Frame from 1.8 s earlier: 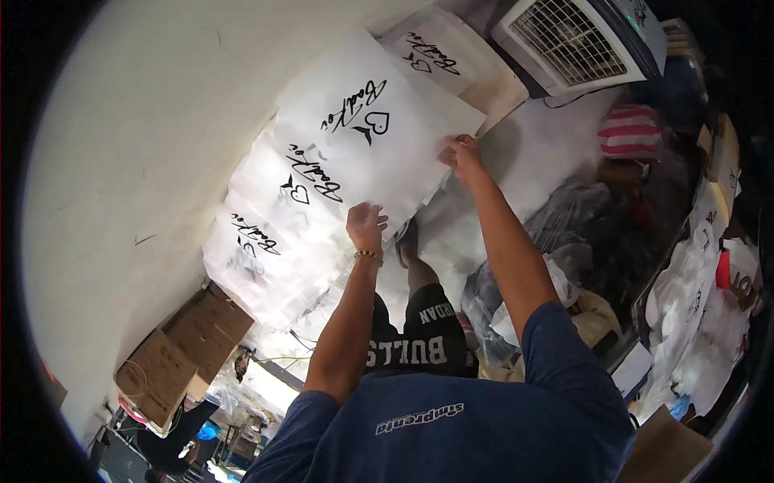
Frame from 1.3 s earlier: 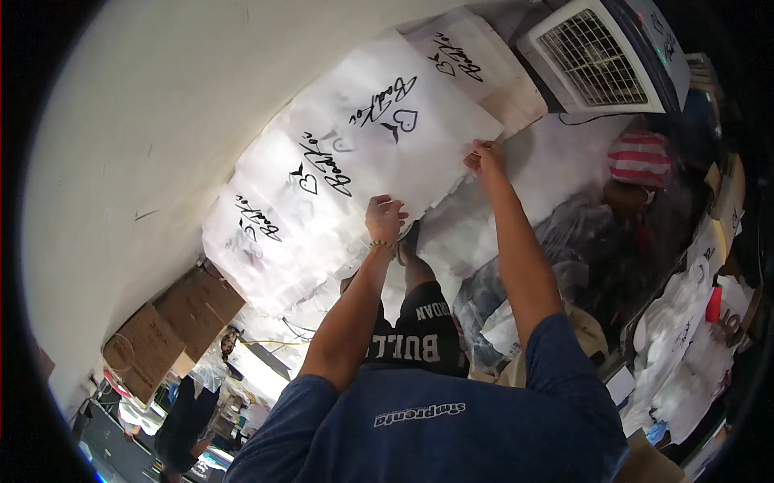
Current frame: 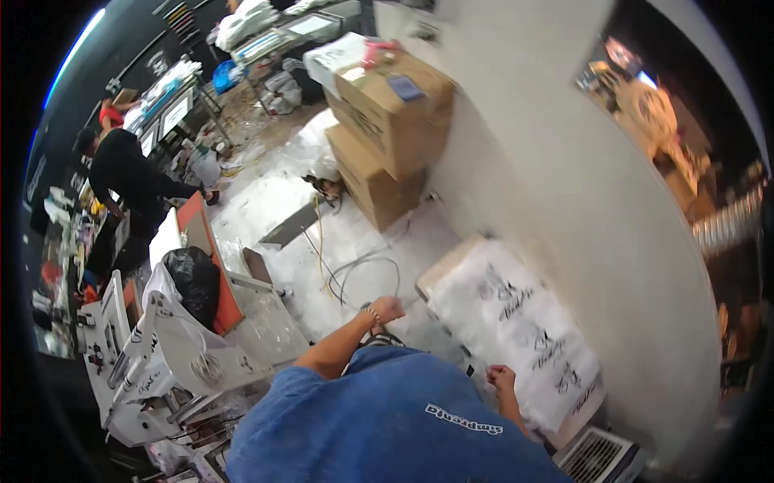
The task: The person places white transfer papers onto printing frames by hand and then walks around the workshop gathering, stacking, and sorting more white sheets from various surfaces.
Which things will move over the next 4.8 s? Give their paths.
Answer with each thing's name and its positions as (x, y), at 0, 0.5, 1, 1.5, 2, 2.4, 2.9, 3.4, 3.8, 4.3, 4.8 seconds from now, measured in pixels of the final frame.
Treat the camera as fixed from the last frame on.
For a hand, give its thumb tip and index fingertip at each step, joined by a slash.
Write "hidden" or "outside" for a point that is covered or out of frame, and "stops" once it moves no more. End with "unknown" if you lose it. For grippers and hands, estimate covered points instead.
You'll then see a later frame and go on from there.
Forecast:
stack of blank white sheets: (164, 238) (164, 238) (164, 238) (169, 248) (171, 236) (178, 235) (177, 217) (130, 201) (143, 144) (196, 164) (158, 176)
left hand: (405, 309)/(396, 311) (312, 261)/(309, 269) (205, 224)/(203, 230) (181, 252)/(171, 261) (189, 231)/(185, 241) (172, 264)/(161, 274) (174, 240)/(169, 238) (118, 206)/(118, 205) (136, 159)/(136, 158) (201, 151)/(202, 154) (163, 182)/(166, 183)
right hand: (485, 363)/(488, 361) (196, 136)/(142, 183) (192, 122)/(188, 131) (200, 197)/(206, 202) (184, 203)/(193, 210) (185, 209)/(189, 213) (175, 223)/(175, 228) (138, 194)/(144, 198) (164, 133)/(168, 150) (213, 141)/(218, 150) (166, 172)/(165, 177)

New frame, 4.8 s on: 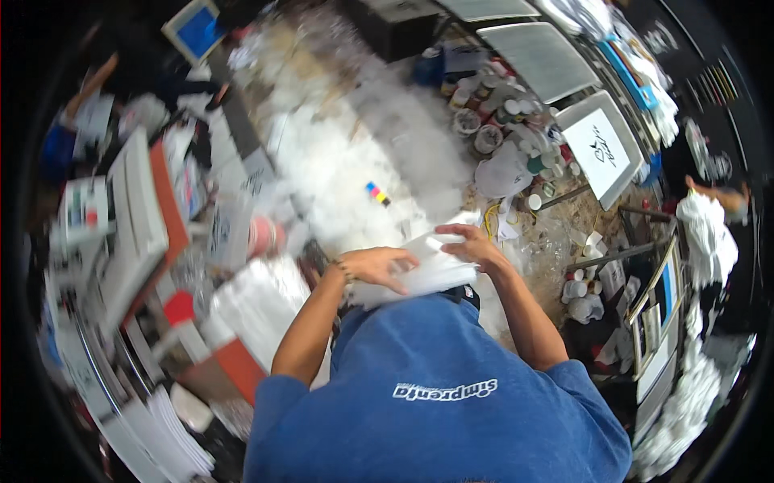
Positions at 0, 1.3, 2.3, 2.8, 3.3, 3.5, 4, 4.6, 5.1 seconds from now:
stack of blank white sheets: (421, 263) outside outside (442, 17) outside outside outside outside outside
blank white sheet: hidden hidden (463, 16) outside (467, 1) outside outside outside (461, 6)
left hand: (403, 283)/(413, 261) (484, 27)/(482, 24) outside outside (450, 13)/(455, 13) (482, 6)/(484, 7) outside (435, 5)/(433, 6) (428, 6)/(426, 8)
right hand: (446, 247)/(438, 232) (498, 50)/(521, 60) (484, 47)/(489, 53) (438, 42)/(447, 52) (418, 38)/(428, 46) (415, 43)/(425, 49) (423, 44)/(433, 46) (427, 33)/(432, 34) (440, 18)/(438, 27)

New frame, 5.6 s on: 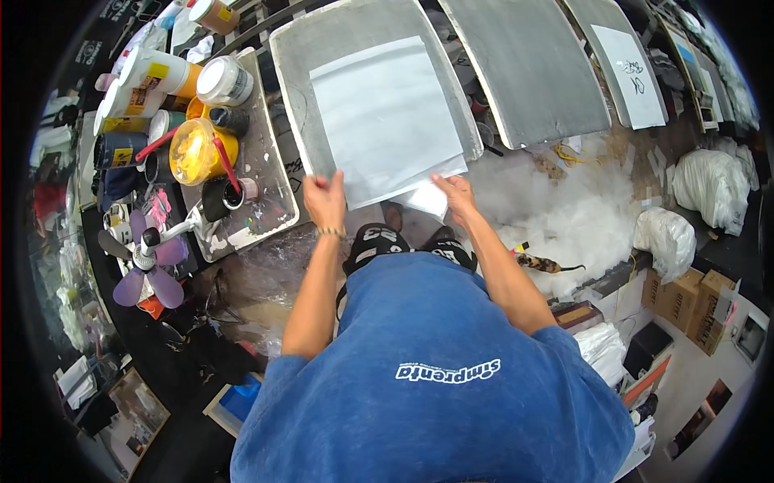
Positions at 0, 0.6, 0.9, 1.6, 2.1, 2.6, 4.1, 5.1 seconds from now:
stack of blank white sheets: (426, 199) (429, 201) (429, 200) (429, 200) (429, 200) (430, 200) (605, 144) (559, 107)
blank white sheet: (387, 121) (388, 123) (386, 123) (385, 120) (384, 120) (383, 118) (354, 105) (354, 105)
left hand: (343, 167)/(328, 178) (324, 70)/(315, 75) (313, 71)/(302, 69) (311, 71)/(308, 68) (310, 72)/(307, 69) (380, 87)/(379, 70) (531, 59)/(541, 76) (568, 101)/(543, 73)
right hand: (434, 173)/(433, 179) (435, 177)/(434, 184) (436, 173)/(435, 180) (437, 172)/(436, 180) (437, 172)/(436, 180) (436, 173)/(436, 183) (661, 188)/(663, 157) (575, 154)/(571, 143)

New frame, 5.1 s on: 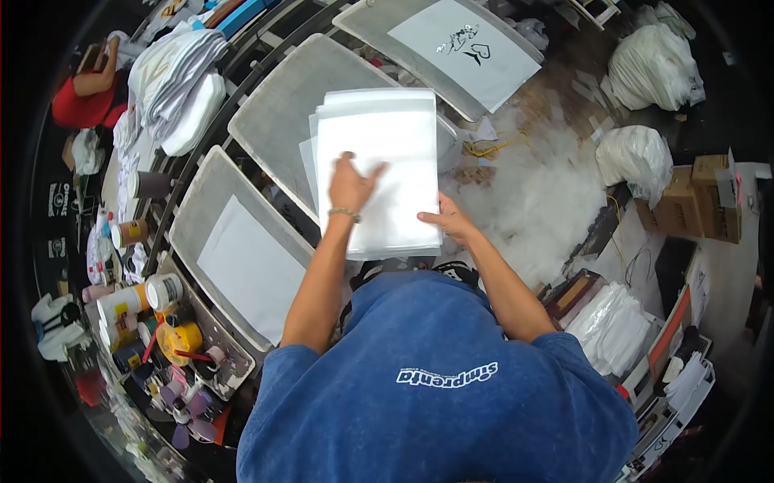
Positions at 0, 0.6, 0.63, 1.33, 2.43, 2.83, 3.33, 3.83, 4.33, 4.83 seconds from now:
stack of blank white sheets: (379, 173) (355, 130) (359, 124) (368, 153) (395, 187) (522, 250) (500, 248) (488, 228) (469, 218) (424, 218)
blank white sheet: hidden hidden hidden hidden (519, 242) (457, 224) (386, 169) (368, 163) (361, 146) (361, 148)
left hand: (381, 162)/(346, 150) (287, 106)/(291, 93) (285, 111)/(289, 97) (313, 155)/(305, 157) (457, 183)/(465, 174) (369, 147)/(372, 151) (302, 153)/(291, 146) (293, 133)/(289, 134) (287, 141)/(291, 147) (281, 140)/(279, 145)
right hand: (418, 210)/(418, 192) (417, 146)/(440, 117) (419, 144)/(449, 119) (416, 180)/(424, 171) (475, 211)/(475, 197) (543, 263)/(543, 246) (533, 253)/(534, 237) (519, 234)/(520, 218) (497, 222)/(494, 206) (431, 196)/(431, 195)

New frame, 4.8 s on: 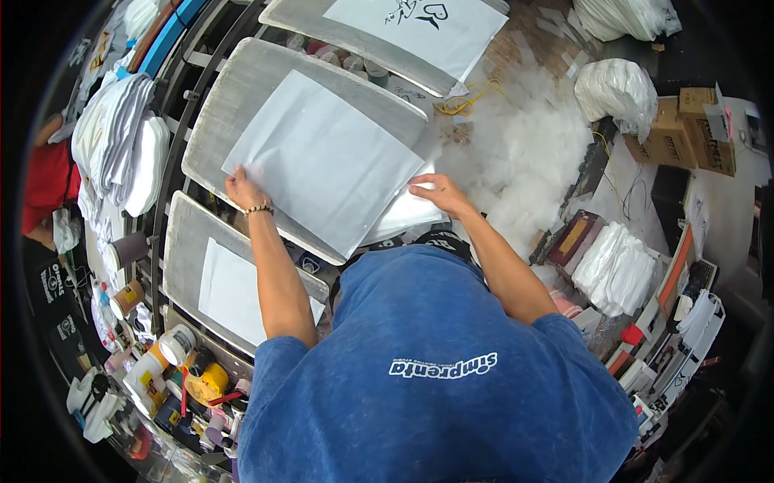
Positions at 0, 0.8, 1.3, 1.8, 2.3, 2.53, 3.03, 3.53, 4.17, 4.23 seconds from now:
stack of blank white sheets: (409, 210) (413, 193) (413, 192) (430, 182) (501, 175) (547, 153) (575, 158) (575, 184) (534, 305) (528, 314)
blank white sheet: (323, 161) (309, 163) (307, 164) (296, 165) (366, 140) (395, 122) (395, 122) (395, 122) hidden hidden
white sheet with black logo: (420, 21) (420, 21) (420, 21) (420, 21) (420, 21) (420, 21) (420, 21) outside (604, 87) (611, 122)
left hand: (239, 164)/(239, 170) (236, 166)/(232, 169) (237, 169)/(232, 173) (331, 158)/(304, 143) (308, 125)/(274, 118) (351, 100)/(324, 97) (429, 77)/(435, 82) outside (627, 60)/(621, 58) (643, 101)/(637, 100)
right hand: (412, 186)/(412, 182) (407, 163)/(410, 170) (407, 165)/(412, 172) (436, 179)/(437, 170) (529, 171)/(526, 157) (567, 157)/(564, 143) (595, 175)/(594, 164) (600, 195)/(604, 185) (546, 323)/(552, 319) (535, 336)/(541, 334)

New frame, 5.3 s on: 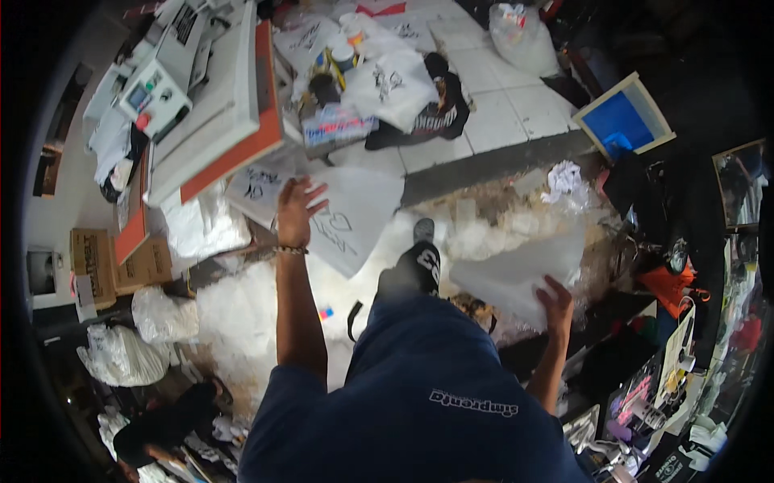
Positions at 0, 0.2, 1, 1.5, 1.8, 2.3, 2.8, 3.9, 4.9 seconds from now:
stack of blank white sheets: (518, 275) (523, 260) (539, 113) (564, 39) (532, 12) outside outside outside outside
white sheet with black logo: (345, 217) (362, 170) (432, 30) outside outside outside outside outside hidden
left hand: (296, 178)/(303, 174) (338, 128)/(341, 128) outside outside outside outside outside outside unknown
right hand: (540, 290)/(549, 274) (554, 261)/(561, 250) (572, 118)/(573, 111) (574, 36)/(572, 33) (543, 6)/(538, 7) outside outside outside outside

